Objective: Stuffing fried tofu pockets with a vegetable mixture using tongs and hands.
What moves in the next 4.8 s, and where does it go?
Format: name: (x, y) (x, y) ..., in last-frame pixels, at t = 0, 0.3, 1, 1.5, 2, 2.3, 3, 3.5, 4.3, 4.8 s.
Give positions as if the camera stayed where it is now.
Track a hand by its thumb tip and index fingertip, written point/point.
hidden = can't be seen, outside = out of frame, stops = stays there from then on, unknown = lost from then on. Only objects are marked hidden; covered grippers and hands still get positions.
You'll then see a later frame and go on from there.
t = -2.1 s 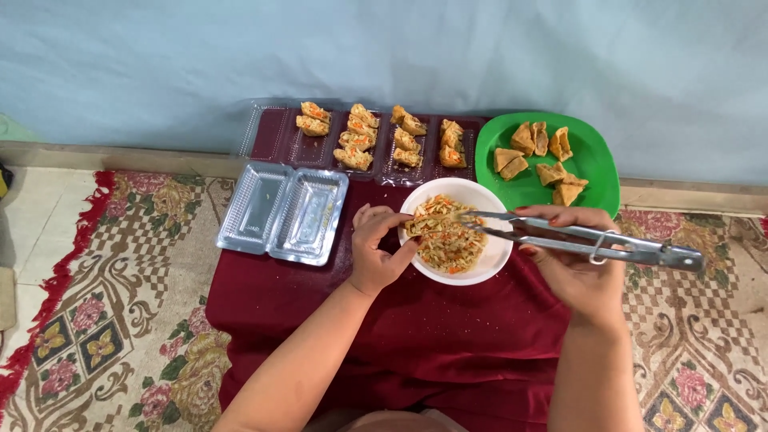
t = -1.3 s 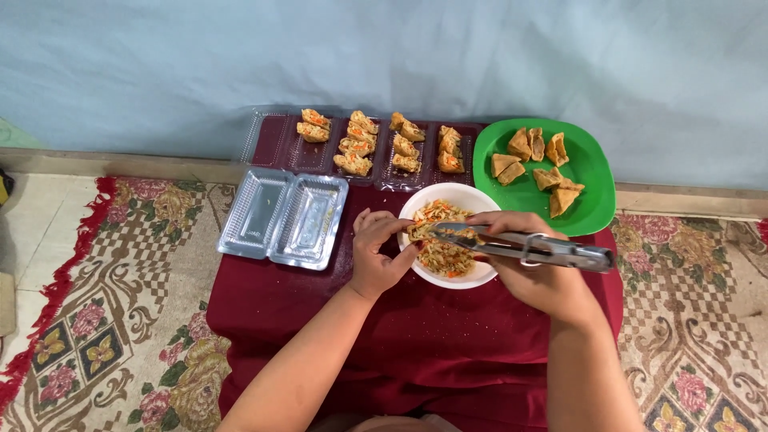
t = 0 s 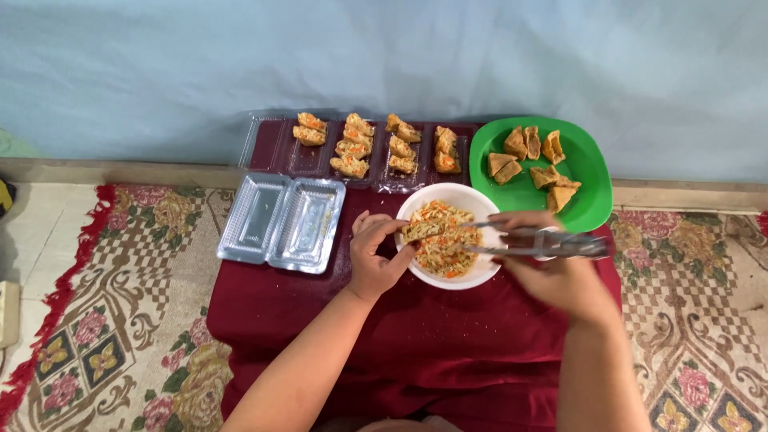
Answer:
metal tongs: (534, 241) (487, 247) (504, 244) (482, 242) (556, 252) (525, 251) (531, 238) (526, 237) (519, 244) (566, 239)
right hand: (498, 257)/(507, 227) (468, 257)/(469, 230) (473, 256)/(482, 229) (458, 244)/(461, 227) (510, 247)/(530, 234) (478, 256)/(496, 240) (481, 247)/(507, 223) (475, 244)/(498, 224) (471, 251)/(492, 231) (516, 247)/(546, 218)

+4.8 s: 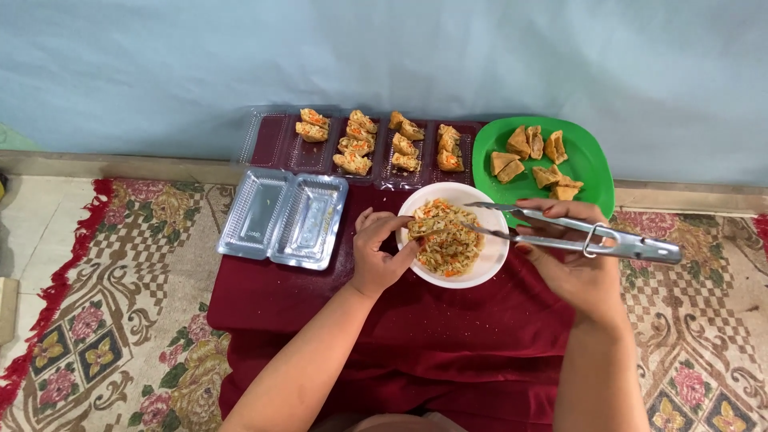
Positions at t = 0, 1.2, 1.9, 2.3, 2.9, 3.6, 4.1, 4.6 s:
metal tongs: (574, 236) (563, 252) (520, 263) (500, 265) (535, 258) (527, 260) (514, 262) (538, 264)
right hand: (522, 244)/(553, 215) (512, 252)/(541, 234) (491, 262)/(495, 243) (495, 270)/(481, 255) (492, 253)/(504, 244) (485, 250)/(496, 243) (479, 253)/(483, 245) (494, 259)/(501, 247)

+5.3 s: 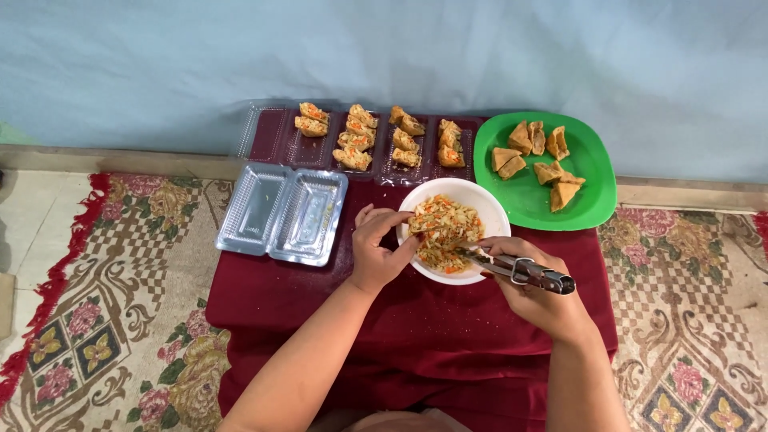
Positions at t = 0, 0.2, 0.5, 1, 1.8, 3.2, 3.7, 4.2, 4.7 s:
metal tongs: (514, 266) (523, 267) (559, 263) (512, 257) (554, 254) (483, 245) (568, 245) (479, 216) (485, 216)
right hand: (491, 267)/(493, 252) (495, 265)/(496, 251) (506, 256)/(529, 247) (483, 246)/(482, 239) (505, 244)/(527, 232) (463, 238)/(460, 230) (514, 251)/(536, 235) (472, 234)/(449, 216) (472, 236)/(452, 213)

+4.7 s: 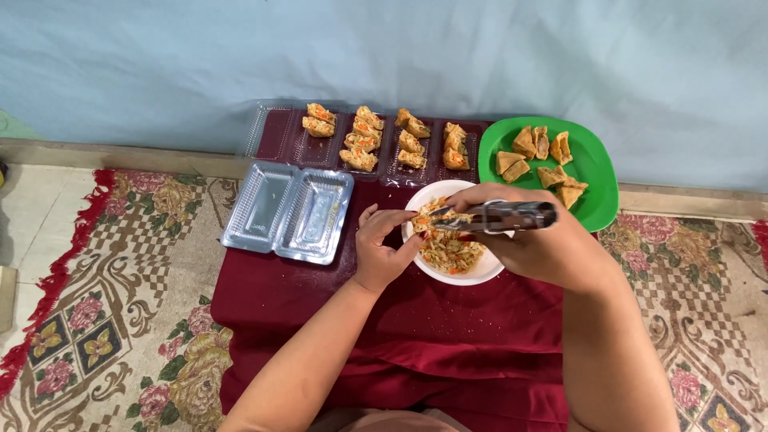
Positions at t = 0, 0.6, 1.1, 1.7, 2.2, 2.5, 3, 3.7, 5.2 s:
metal tongs: (492, 217) (517, 224) (523, 229) (567, 225) (488, 232) (495, 235) (555, 250) (551, 259) (520, 264)
right hand: (478, 236)/(459, 213) (482, 231)/(483, 213) (485, 234)/(490, 218) (509, 227)/(537, 208) (471, 235)/(467, 220) (475, 232)/(473, 223) (517, 240)/(518, 234) (518, 254)/(518, 242) (486, 249)/(486, 241)

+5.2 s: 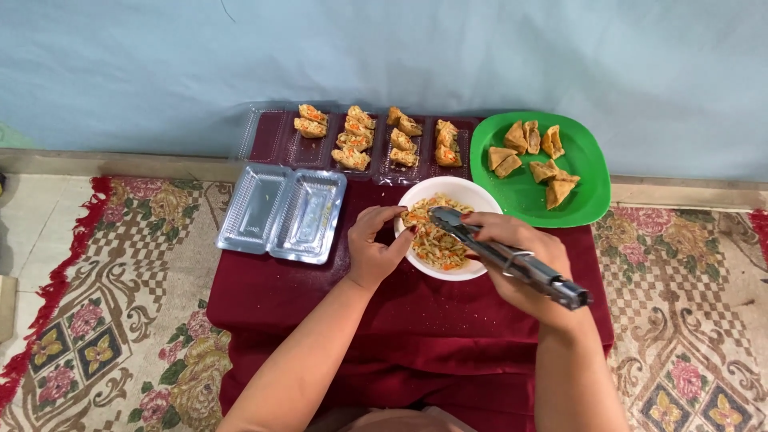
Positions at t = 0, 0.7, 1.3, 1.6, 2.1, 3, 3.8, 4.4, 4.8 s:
metal tongs: (509, 258) (520, 232) (503, 237) (503, 248) stops
fried tofu pocket: (419, 217) (418, 214) (422, 213) (421, 218) (431, 217) (428, 224) (432, 223) stops
left hand: (412, 228)/(402, 212) (410, 227)/(401, 210) (412, 228)/(402, 210) (411, 236)/(404, 213) (420, 233)/(413, 212) (426, 236)/(421, 213) (419, 233)/(422, 211) (419, 233)/(420, 210) (424, 235)/(424, 215)
right hand: (476, 245)/(475, 236) (476, 240)/(503, 218) (544, 238)/(574, 213) (592, 250)/(635, 220) (454, 214)/(449, 193) (439, 227)/(440, 217) (437, 223)/(438, 216) (447, 220)/(441, 213) (443, 227)/(441, 215)

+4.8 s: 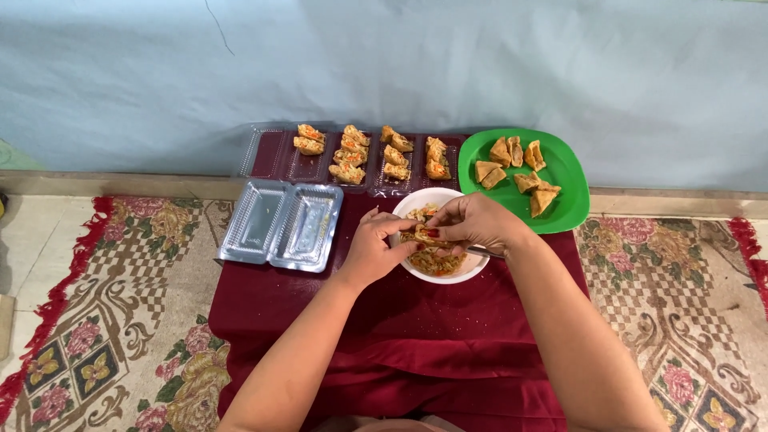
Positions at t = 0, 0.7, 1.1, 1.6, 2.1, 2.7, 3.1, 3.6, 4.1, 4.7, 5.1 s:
metal tongs: (488, 251) (488, 251) (488, 251) (488, 251) (492, 245) (465, 216) (479, 241) (461, 243) (552, 222) (512, 226) (521, 223)
fried tofu pocket: (426, 234) (424, 233) (422, 233) (420, 234) (414, 227) (409, 225) (409, 226) (410, 228) (416, 232) (421, 239) (422, 238)
left hand: (417, 243)/(417, 225) (416, 242)/(415, 221) (414, 244)/(414, 225) (415, 242)/(415, 225) (406, 240)/(396, 223) (402, 239)/(390, 225) (400, 236)/(392, 222) (401, 239)/(394, 225) (408, 242)/(401, 225) (416, 249)/(411, 231) (416, 250)/(410, 232)
right hand: (435, 235)/(433, 225) (434, 233)/(433, 224) (438, 236)/(434, 226) (433, 237)/(431, 218) (511, 272)/(524, 240) (437, 237)/(451, 210) (448, 262)/(459, 233) (442, 256)/(439, 235) (513, 234)/(533, 216) (479, 246)/(491, 223) (486, 244)/(497, 215)

